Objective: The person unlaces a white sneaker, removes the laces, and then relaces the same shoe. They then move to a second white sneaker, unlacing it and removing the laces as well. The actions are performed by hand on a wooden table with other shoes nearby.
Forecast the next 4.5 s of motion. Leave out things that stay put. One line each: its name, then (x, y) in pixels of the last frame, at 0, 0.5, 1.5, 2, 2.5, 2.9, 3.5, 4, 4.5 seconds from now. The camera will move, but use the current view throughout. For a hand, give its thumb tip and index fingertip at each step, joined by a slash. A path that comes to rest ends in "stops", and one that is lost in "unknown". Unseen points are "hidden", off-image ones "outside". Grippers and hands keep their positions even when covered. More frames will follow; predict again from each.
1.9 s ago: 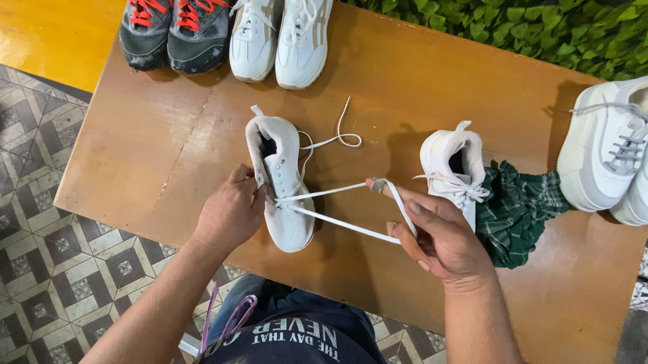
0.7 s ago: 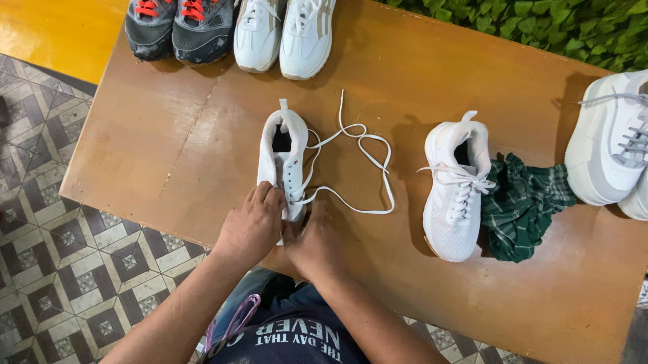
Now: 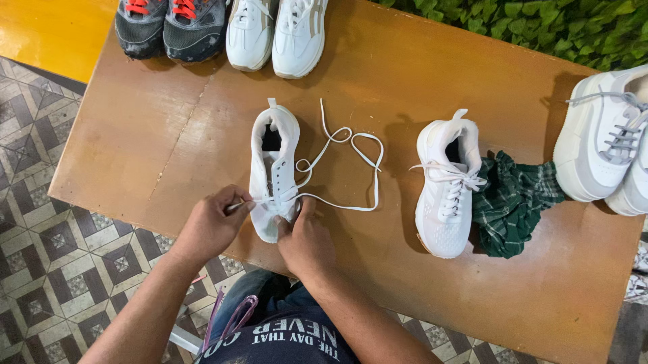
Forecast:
white knit sneaker: (273, 172) (272, 172) (294, 159) (291, 157) (291, 158) (288, 158) (353, 94) (358, 101) (358, 101)
white shoelace: (346, 172) (198, 191) (218, 190) (215, 198) (172, 197) (189, 189) (198, 197) (202, 199) (218, 199)
left hand: (247, 210)/(244, 209) (80, 182)/(79, 180) (285, 196)/(283, 190) (209, 202)/(214, 207) (147, 187)/(159, 191) (214, 205)/(218, 213) (249, 221)/(245, 234) (244, 225)/(252, 220) (263, 246)/(271, 239)
right hand: (277, 220)/(303, 198) (280, 218)/(302, 200) (302, 202)/(327, 187) (299, 202)/(324, 190) (304, 200)/(325, 193) (282, 218)/(321, 176) (321, 148)/(367, 138) (271, 217)/(281, 216) (280, 191)/(270, 205)

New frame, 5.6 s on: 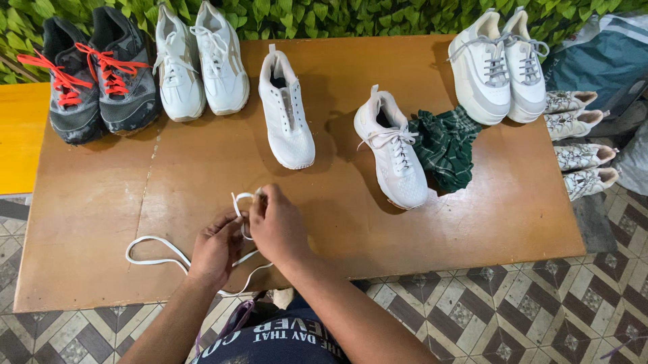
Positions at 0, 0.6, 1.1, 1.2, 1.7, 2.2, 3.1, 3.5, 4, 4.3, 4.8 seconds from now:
white shoelace: (197, 258) (189, 258) (214, 256) (225, 251) (283, 205) (283, 194) (298, 192) (299, 191) (304, 194) (312, 202) (306, 204)
green plaid cloth: (444, 148) (444, 148) (444, 148) (444, 148) (444, 148) (444, 148) (444, 148) (444, 148) (444, 148) (444, 148) (470, 144)
left hand: (237, 221)/(248, 218) (225, 216)/(242, 216) (217, 206)/(228, 202) (200, 198)/(215, 193) (174, 226)/(183, 224) (170, 232)/(170, 225) (191, 230)/(192, 226) (194, 232)/(194, 227) (192, 230)/(193, 227) (193, 232)/(191, 229) (191, 236)/(188, 230)
right hand: (254, 200)/(261, 196) (254, 238)/(258, 221) (214, 234)/(229, 203) (222, 234)/(226, 235) (326, 204)/(324, 208) (324, 196)/(329, 196) (225, 230)/(224, 228) (219, 228)/(216, 227) (304, 223)/(308, 205) (441, 159)/(460, 146) (484, 160)/(493, 145)

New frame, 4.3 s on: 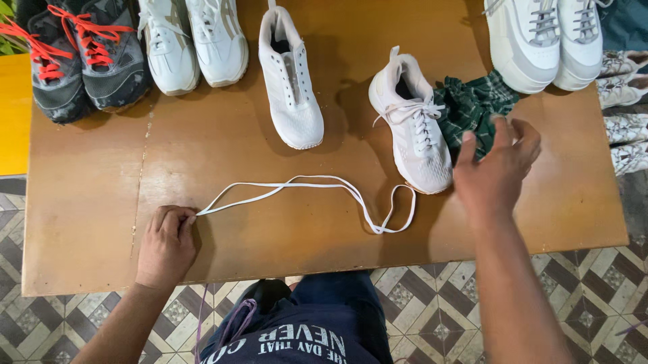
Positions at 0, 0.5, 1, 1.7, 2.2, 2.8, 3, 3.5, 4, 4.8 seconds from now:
white shoelace: (319, 184) (313, 187) (319, 184) (248, 216) (260, 217) (212, 218) (226, 222) (249, 204) (241, 194) (244, 201)
green plaid cloth: (474, 109) (508, 122) (197, 188) (318, 197) (421, 204) (527, 112) (488, 111) (492, 116) stops
left hand: (191, 219)/(189, 215) (190, 223)/(186, 217) (191, 235)/(197, 226) (100, 237)/(105, 234) (106, 234)/(111, 232) (219, 264)/(222, 256) (253, 271)/(259, 260) (255, 236)/(255, 226) (236, 249)/(230, 239) (256, 246)/(253, 237)
right hand: (468, 138)/(493, 123) (524, 141)/(537, 123) (210, 234)/(185, 193) (323, 224)/(326, 201) (432, 226)/(440, 201) (525, 127)/(556, 115) (472, 123)/(504, 97) (273, 235)/(275, 229) (248, 279)/(241, 180) (260, 225)/(254, 198)

